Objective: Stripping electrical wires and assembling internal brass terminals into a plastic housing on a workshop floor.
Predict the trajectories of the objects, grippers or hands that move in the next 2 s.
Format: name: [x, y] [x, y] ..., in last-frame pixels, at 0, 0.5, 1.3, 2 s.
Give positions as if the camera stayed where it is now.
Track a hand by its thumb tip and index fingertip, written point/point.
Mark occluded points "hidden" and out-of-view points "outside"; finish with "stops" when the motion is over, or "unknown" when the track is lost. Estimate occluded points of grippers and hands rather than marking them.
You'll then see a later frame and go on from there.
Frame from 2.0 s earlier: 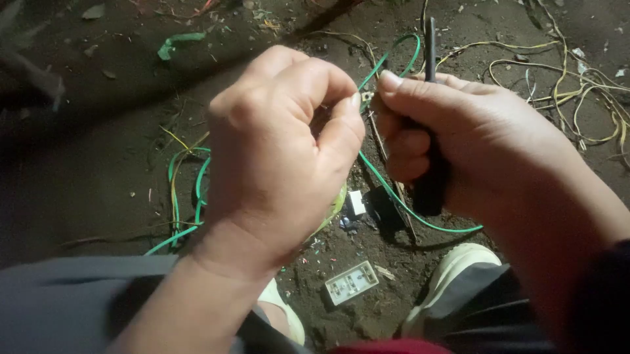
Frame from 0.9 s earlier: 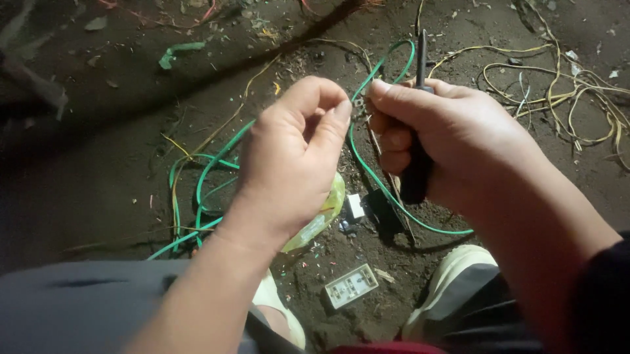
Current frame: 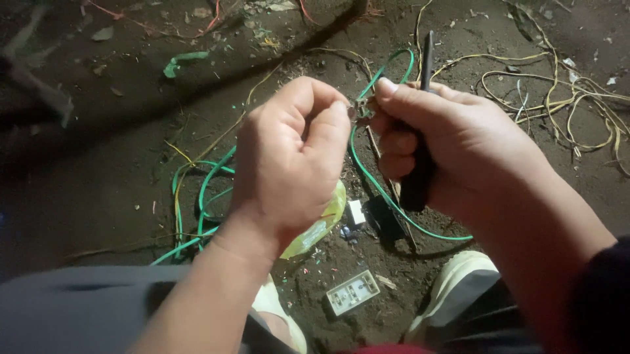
black-handled screwdriver: [421, 133] [426, 131] [433, 106] [437, 123]
small brass terminal pin: [362, 110] [366, 99] [365, 103] [372, 100]
left hand: [333, 113]/[347, 126] [344, 113]/[348, 110] [345, 115]/[354, 124] [361, 118]/[372, 98]
right hand: [390, 90]/[387, 102] [397, 81]/[391, 98] [397, 85]/[393, 94] [398, 77]/[396, 114]

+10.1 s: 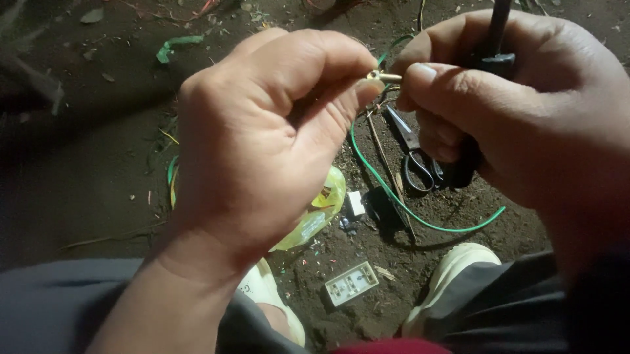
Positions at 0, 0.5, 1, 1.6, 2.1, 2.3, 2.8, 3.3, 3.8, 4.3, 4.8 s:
black-handled screwdriver: [485, 88] [489, 83] [480, 92] [478, 93] [481, 90] [498, 85] [502, 80] [491, 68] [476, 86] [469, 95] [450, 109]
small brass terminal pin: [384, 77] [382, 78] [382, 89] [382, 92] [379, 93] [378, 94] [381, 91] [378, 94] [373, 97] [371, 105] [374, 118]
left hand: [353, 93]/[374, 92] [344, 96]/[363, 96] [342, 94]/[361, 93] [365, 109]/[368, 91] [354, 107]/[362, 94] [353, 109]/[358, 93] [355, 112]/[362, 99] [352, 117]/[358, 107] [355, 111]/[362, 105] [356, 117]/[359, 115] [367, 119]/[373, 120]
right hand: [421, 80]/[414, 71] [424, 81]/[415, 67] [421, 86]/[413, 82] [417, 88]/[409, 85] [424, 90]/[414, 69] [441, 83]/[426, 59] [448, 77]/[438, 52] [414, 92]/[412, 68] [405, 107]/[401, 88] [415, 119]/[411, 104] [413, 124]/[410, 113]

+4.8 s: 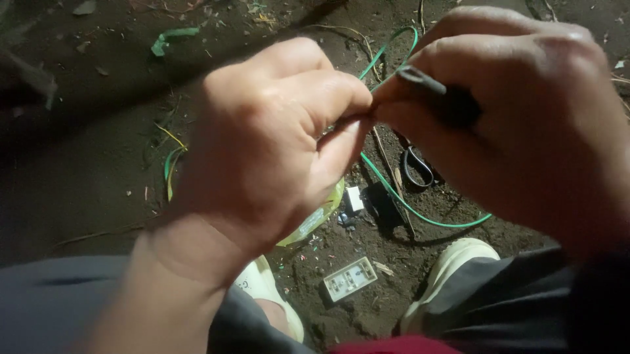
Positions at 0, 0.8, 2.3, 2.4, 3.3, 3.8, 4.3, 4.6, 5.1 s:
black-handled screwdriver: [451, 102] [474, 97] [476, 94] [475, 94] [510, 61] [479, 95] [477, 95] [475, 96] [464, 102]
small brass terminal pin: [372, 112] [391, 106] [403, 96] [402, 97] [382, 100] [381, 108] [381, 108] [382, 110] [376, 118]
left hand: [365, 112]/[371, 114] [375, 116]/[391, 107] [389, 114]/[400, 101] [387, 114]/[399, 102] [357, 110]/[373, 98] [354, 116]/[370, 104] [357, 111]/[372, 108] [358, 114]/[374, 107] [352, 121]/[364, 114]
right hand: [412, 119]/[410, 107] [413, 112]/[414, 103] [429, 94]/[431, 85] [427, 94]/[430, 84] [479, 84]/[495, 31] [493, 121]/[464, 73] [489, 116]/[462, 75] [485, 116]/[459, 80] [482, 125]/[451, 93]

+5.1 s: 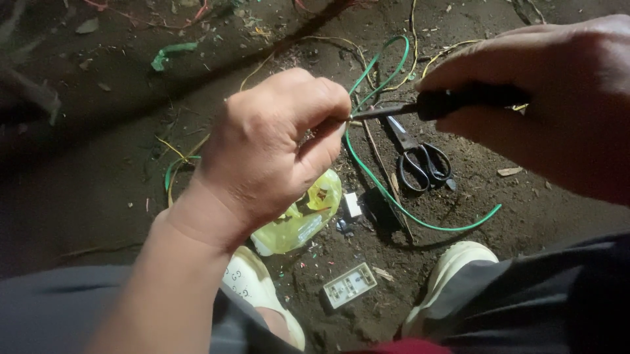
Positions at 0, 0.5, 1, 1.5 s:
black-handled screwdriver: [443, 103] [434, 110] [435, 113] [436, 114]
right hand: [461, 125]/[430, 95] [458, 128]/[428, 100] [453, 127]/[426, 104] [455, 139]/[432, 108]

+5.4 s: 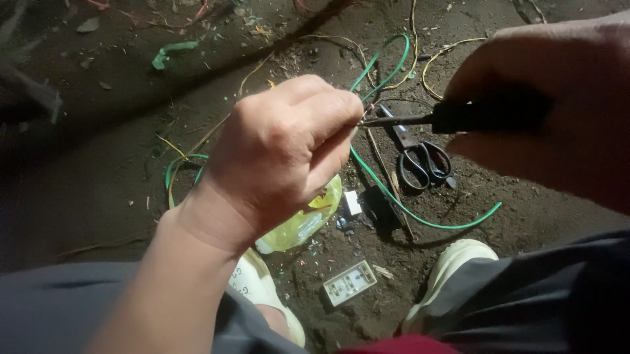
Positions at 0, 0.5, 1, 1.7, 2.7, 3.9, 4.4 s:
black-handled screwdriver: hidden hidden [481, 74] [419, 82] [420, 84] [416, 86] [415, 86]
small brass terminal pin: [361, 124] [362, 121] [370, 118] [363, 108] [359, 114] [349, 121] [349, 119]
left hand: [346, 125]/[355, 122] [346, 123]/[358, 116] [337, 123]/[353, 128] [341, 128]/[353, 118] [339, 126]/[345, 116] [320, 139]/[342, 125] [336, 127]/[344, 121]

